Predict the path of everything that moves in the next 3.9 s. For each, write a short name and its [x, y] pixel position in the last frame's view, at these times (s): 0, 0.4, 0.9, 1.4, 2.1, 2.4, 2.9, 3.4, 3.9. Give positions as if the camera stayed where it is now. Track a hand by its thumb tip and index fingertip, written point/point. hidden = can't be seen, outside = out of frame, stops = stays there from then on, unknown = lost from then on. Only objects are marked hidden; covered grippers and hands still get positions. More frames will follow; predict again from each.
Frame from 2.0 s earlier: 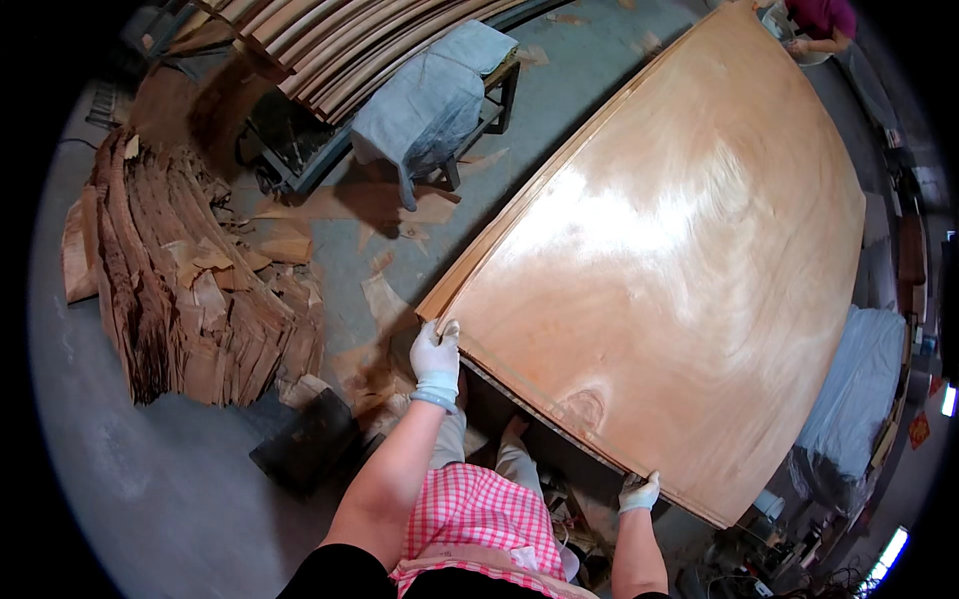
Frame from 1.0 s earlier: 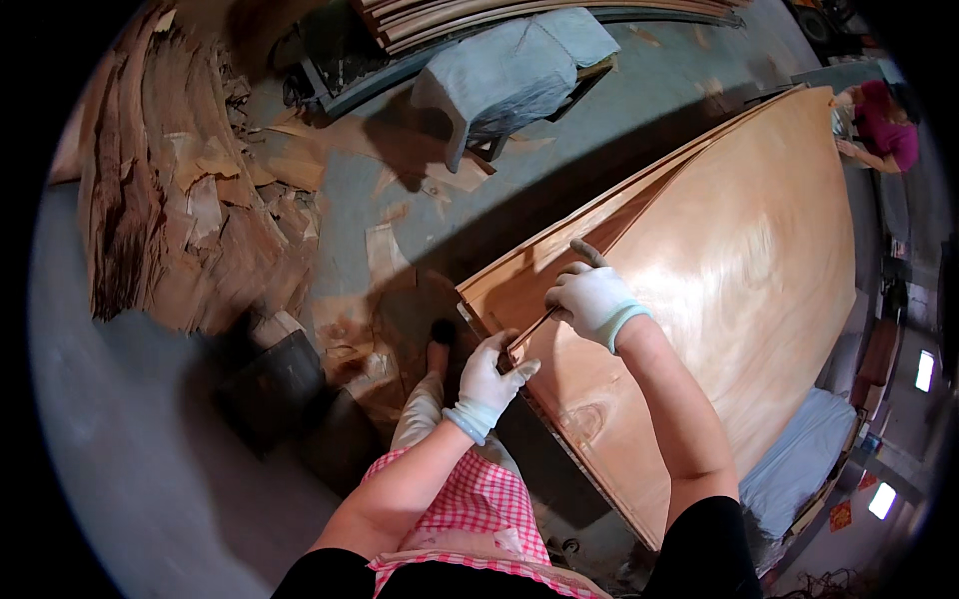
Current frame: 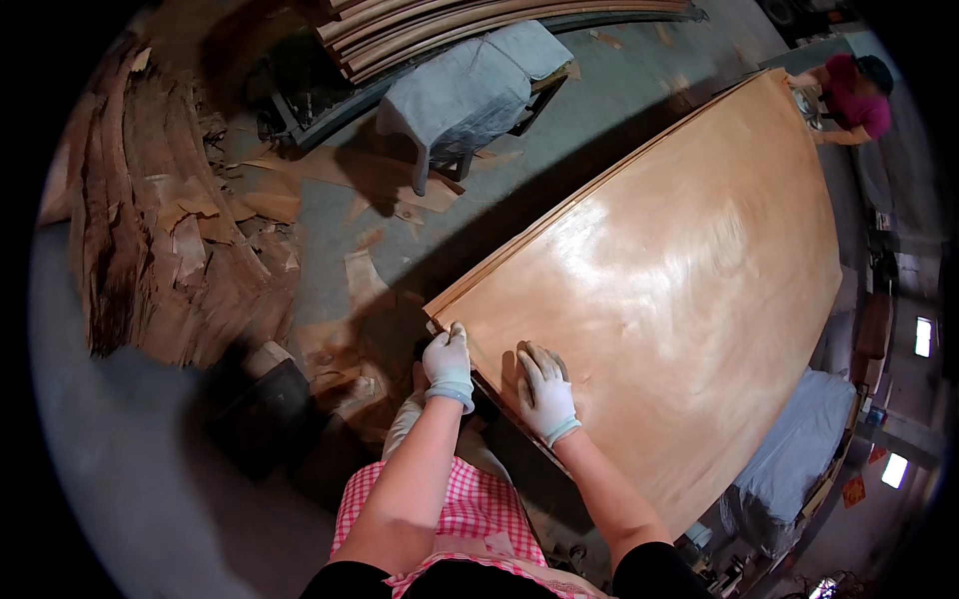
thin flat stick: hidden hidden [482, 346] [468, 332] hidden hidden hidden hidden hidden
left hand: [458, 323]/[465, 345] [457, 320]/[465, 344] [461, 316]/[467, 342] [478, 347]/[462, 340] [485, 354]/[469, 331] [485, 359]/[463, 337] [489, 360]/[461, 341] [488, 362]/[464, 342] [496, 374]/[469, 339]
right hand: [523, 380]/[524, 352] [522, 362]/[516, 339] [507, 287]/[491, 261] [505, 277]/[486, 266] [527, 295]/[511, 286] [534, 307]/[514, 295] [528, 303]/[504, 287] [529, 309]/[509, 291] [542, 318]/[514, 284]

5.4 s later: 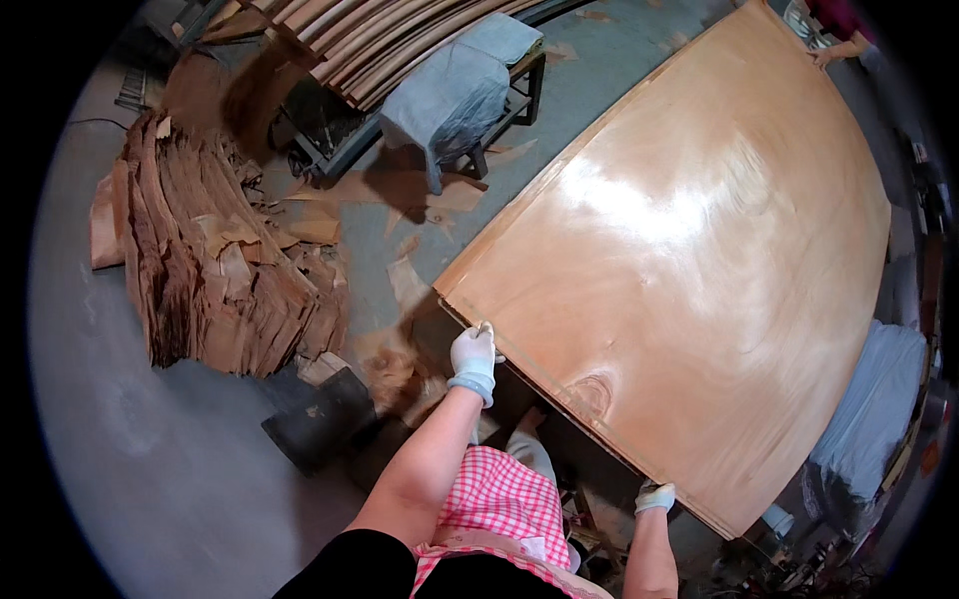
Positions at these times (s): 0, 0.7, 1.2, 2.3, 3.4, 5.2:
large wood veneer sheets: [695, 267] [693, 261] [699, 263] [691, 242] [687, 230] [694, 260]
thin flat stick: [517, 370] hidden hidden [515, 349] [511, 328] [529, 363]
left hand: [487, 322]/[494, 329] [467, 301]/[443, 280] [491, 329]/[484, 307] [474, 308]/[466, 310] [534, 336]/[526, 343] [499, 322]/[499, 337]
right hand: [672, 476]/[668, 466] [671, 475]/[663, 463] [672, 479]/[665, 468] [606, 406]/[595, 414] [554, 277]/[541, 255] [671, 477]/[662, 467]

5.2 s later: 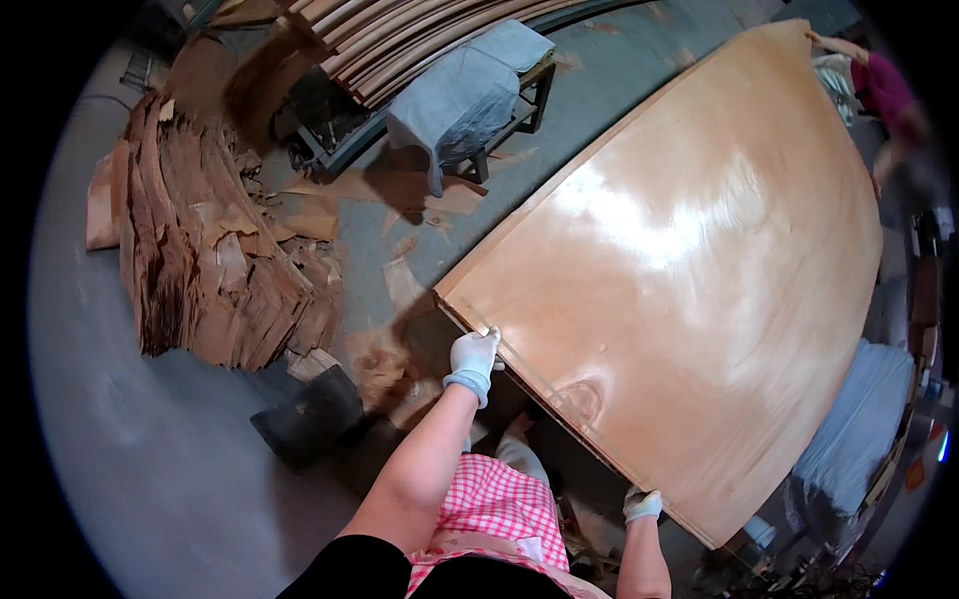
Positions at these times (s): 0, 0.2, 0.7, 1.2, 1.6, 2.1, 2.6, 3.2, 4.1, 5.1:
large wood veneer sheets: [689, 277] [693, 269] [679, 244] [671, 237] [681, 239] [685, 239] [675, 238] [668, 245] [660, 242] [680, 242]
thin flat stick: [524, 368] [525, 365] [503, 338] hidden hidden hidden [487, 320] hidden hidden [514, 335]
left hand: [498, 327]/[497, 342] [503, 332]/[492, 361] [496, 344]/[488, 353] [502, 333]/[487, 317] [498, 342]/[477, 315] [498, 339]/[476, 314] [499, 319]/[477, 311] [504, 323]/[491, 319] [497, 322]/[486, 321] [484, 303]/[489, 313]
right hand: [657, 486]/[648, 476] [613, 460]/[601, 467] [508, 274]/[494, 266] [523, 288]/[507, 279] [534, 300]/[509, 281] [533, 302]/[514, 288] [520, 276]/[497, 243] [513, 270]/[503, 268] [512, 277]/[504, 270] [481, 283]/[496, 271]

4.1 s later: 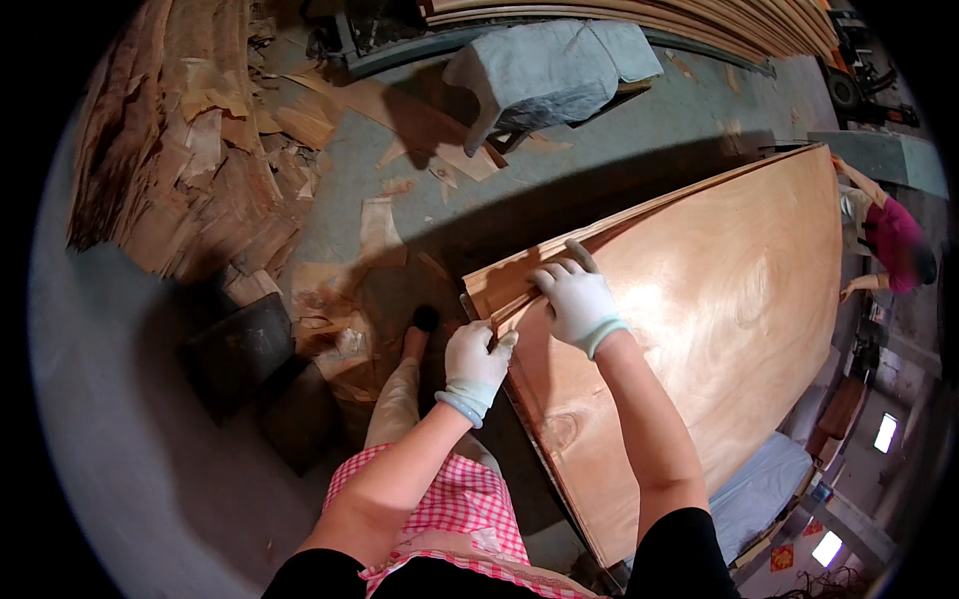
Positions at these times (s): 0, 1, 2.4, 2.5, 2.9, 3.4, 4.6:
large wood veneer sheets: [704, 329] [708, 328] [703, 322] [705, 327] [706, 327] [724, 333] [712, 327]
left hand: [512, 335]/[497, 326] [493, 301]/[491, 310] [493, 296]/[490, 307] [491, 297]/[487, 308] [482, 331]/[433, 302] [510, 350]/[509, 324] [506, 345]/[502, 327]
right hand: [548, 296]/[539, 283] [504, 283]/[518, 272] [493, 283]/[510, 272] [490, 283]/[508, 271] [524, 282]/[527, 260] [582, 330]/[572, 299] [562, 305]/[543, 267]

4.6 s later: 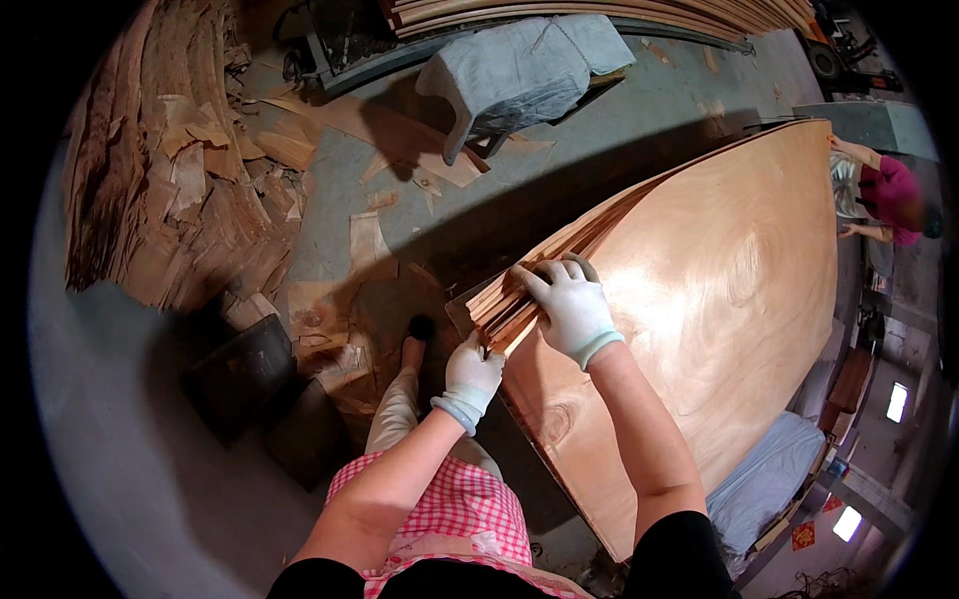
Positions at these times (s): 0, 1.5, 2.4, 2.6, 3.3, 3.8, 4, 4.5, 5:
large wood veneer sheets: [701, 314] [703, 367] [672, 344] [665, 332] stops
thin flat stick: hidden [613, 419] [512, 275] [496, 278] hidden hidden hidden hidden [487, 274]
left hand: [497, 349]/[492, 332] [637, 442]/[636, 411] [482, 329]/[466, 332] [480, 322]/[462, 329] [467, 302]/[442, 277] [473, 330]/[467, 302] [490, 351]/[499, 323] [505, 360]/[507, 331] [475, 294]/[459, 289]
right hand: [545, 306]/[523, 270] [552, 514]/[533, 499] [587, 514]/[578, 504] [588, 510]/[577, 501] [592, 501]/[584, 491] [564, 515]/[568, 511] [565, 516]/[571, 510] [564, 513]/[573, 509] [593, 508]/[587, 499]

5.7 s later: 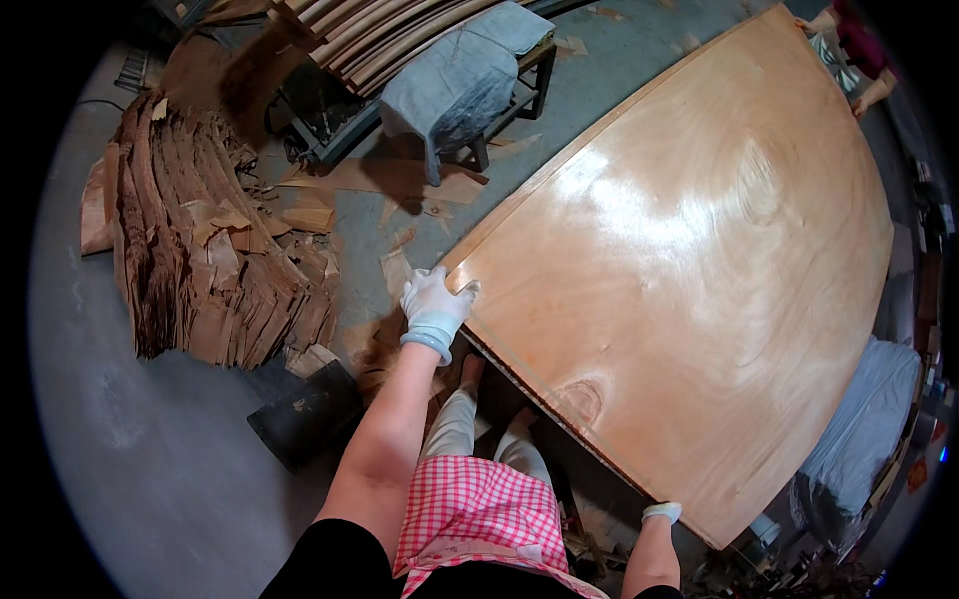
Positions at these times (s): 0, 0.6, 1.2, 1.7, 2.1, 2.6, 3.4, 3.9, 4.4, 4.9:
large wood veneer sheets: [698, 273] [701, 274] [696, 274] [694, 273] [696, 274] [694, 274] [690, 274] [689, 273] [692, 291] [682, 286]
thin flat stick: [462, 277] hidden hidden [500, 344] hidden hidden [493, 343] [486, 336] [539, 382] [451, 305]
left hand: [469, 286]/[443, 275] [490, 318]/[476, 297] [473, 309]/[454, 292] [490, 326]/[479, 308] [491, 324]/[470, 300] [471, 311]/[441, 289] [472, 302]/[451, 288] [507, 351]/[484, 311] [520, 341]/[509, 332] [464, 305]/[456, 315]
right hand: [650, 510]/[656, 508] [647, 513]/[652, 508] [652, 512]/[659, 508] [649, 510]/[658, 505] [652, 515]/[658, 512] [651, 514]/[657, 511] [649, 511]/[656, 509] [654, 503]/[658, 500] [668, 512]/[647, 496] [673, 503]/[663, 487]

